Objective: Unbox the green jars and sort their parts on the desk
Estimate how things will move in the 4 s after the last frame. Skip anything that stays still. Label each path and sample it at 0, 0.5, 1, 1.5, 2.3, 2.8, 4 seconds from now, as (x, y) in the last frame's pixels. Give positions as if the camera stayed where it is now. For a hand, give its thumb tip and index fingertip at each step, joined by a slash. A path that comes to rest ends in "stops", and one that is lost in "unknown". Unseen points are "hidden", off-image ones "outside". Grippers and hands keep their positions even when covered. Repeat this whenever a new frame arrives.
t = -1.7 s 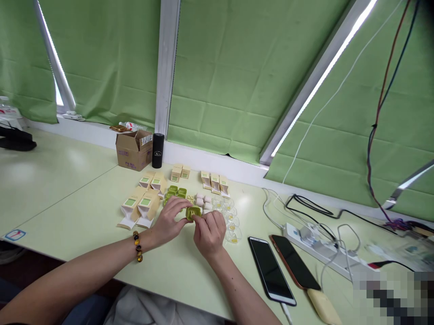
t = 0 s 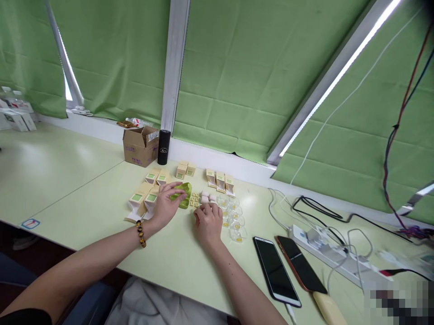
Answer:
green square jar lid: (176, 196) (177, 194) (178, 193) (183, 210) stops
left hand: (186, 194)/(186, 193) (185, 188)/(184, 193) (184, 187)/(183, 189) (184, 211)/(179, 218) (180, 212)/(177, 220) (181, 212)/(177, 219) (186, 166)/(186, 164)
right hand: (200, 213)/(196, 215) (198, 212)/(196, 216) (200, 217)/(197, 218) (198, 223)/(195, 224) (199, 221)/(195, 221) (199, 221)/(195, 221) (184, 233)/(186, 236)

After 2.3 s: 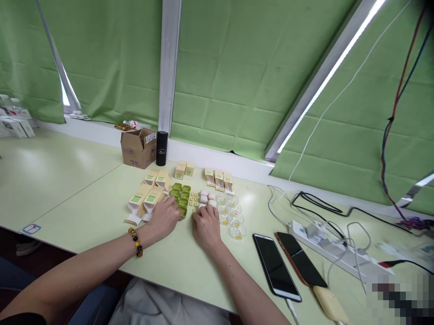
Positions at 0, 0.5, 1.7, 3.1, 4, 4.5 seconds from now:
cream carton with green label: (190, 169) (190, 169) (190, 169) (199, 168) (194, 209) (199, 208)
left hand: (180, 212)/(177, 220) (181, 212)/(177, 219) (184, 166)/(184, 164) (200, 172)/(200, 164) (191, 197)/(189, 192) (189, 205)/(190, 199)
right hand: (199, 220)/(195, 221) (199, 221)/(195, 220) (184, 233)/(186, 236) (185, 231)/(186, 231) (194, 219)/(201, 198) (197, 218)/(207, 198)

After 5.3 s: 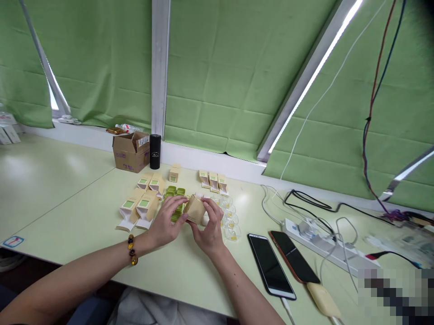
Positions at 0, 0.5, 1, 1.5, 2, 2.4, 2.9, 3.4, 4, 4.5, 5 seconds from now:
cream carton with green label: (195, 209) (192, 210) (183, 204) (188, 208) (191, 210) (191, 210) (192, 211) (191, 211) (193, 209) (190, 206) (191, 206)
left hand: (187, 214)/(189, 201) (193, 217)/(192, 201) (179, 210)/(183, 196) (183, 214)/(186, 198) (182, 215)/(193, 205) (183, 215)/(194, 206) (182, 217)/(193, 205) (181, 218)/(191, 202) (184, 217)/(193, 203) (182, 212)/(189, 194) (180, 210)/(191, 196)
right hand: (194, 217)/(204, 204) (190, 222)/(190, 216) (202, 217)/(208, 205) (200, 219)/(205, 205) (194, 222)/(198, 203) (194, 222)/(199, 202) (195, 221)/(200, 202) (200, 216)/(207, 201) (218, 204)/(227, 196) (206, 215)/(198, 205) (200, 210)/(199, 207)

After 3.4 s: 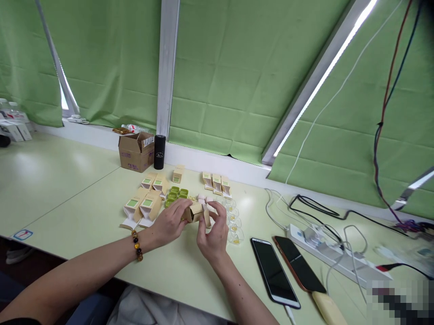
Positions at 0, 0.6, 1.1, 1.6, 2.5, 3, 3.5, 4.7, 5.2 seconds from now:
cream carton with green label: (195, 212) (196, 211) (193, 207) (194, 207) (192, 205) (189, 199) (191, 204) (187, 198) (186, 197)
green square jar lid: hidden hidden (191, 208) (196, 208) (205, 208) (206, 212) (187, 232) (196, 249) (198, 225)
clear square jar body: hidden hidden hidden hidden (198, 209) (201, 215) (184, 238) (192, 240) (192, 240)
left hand: (184, 219)/(195, 203) (187, 217)/(196, 205) (185, 213)/(193, 195) (183, 211)/(195, 197) (181, 210)/(197, 198) (176, 206)/(189, 190) (182, 210)/(197, 202) (177, 205)/(188, 188) (180, 204)/(187, 187)
right hand: (203, 218)/(211, 203) (222, 206)/(230, 199) (209, 216)/(202, 206) (203, 212)/(202, 209) (212, 207)/(211, 210) (215, 208)/(214, 212) (192, 222)/(196, 227) (201, 242)/(198, 243) (203, 219)/(202, 223)

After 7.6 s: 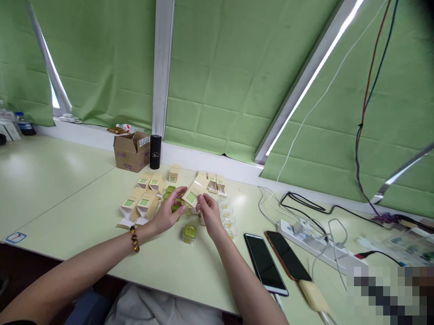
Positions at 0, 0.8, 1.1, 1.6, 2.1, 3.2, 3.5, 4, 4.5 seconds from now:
right hand: (199, 194)/(194, 195) (197, 200)/(196, 195) (196, 202)/(196, 196) (195, 203)/(194, 196) (197, 200)/(195, 197) stops

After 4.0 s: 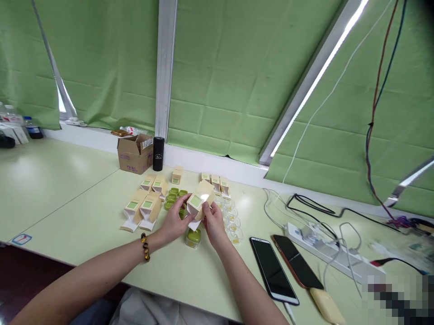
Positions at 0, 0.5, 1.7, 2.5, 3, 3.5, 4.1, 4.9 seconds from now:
cream carton with green label: (199, 200) (200, 200) (195, 215) (200, 194) (192, 172) (194, 180) stops
left hand: (196, 212)/(192, 194) (190, 205)/(189, 196) (188, 205)/(191, 201) (191, 193)/(185, 203) (193, 169)/(190, 177) (196, 179)/(192, 176) (201, 179)/(197, 177) (192, 243)/(201, 226)
right hand: (204, 200)/(201, 201) (204, 202)/(202, 198) (205, 216)/(199, 217) (215, 196)/(225, 190) (206, 226)/(202, 221) (204, 230)/(200, 224) (203, 230)/(197, 225) (215, 217)/(211, 213)

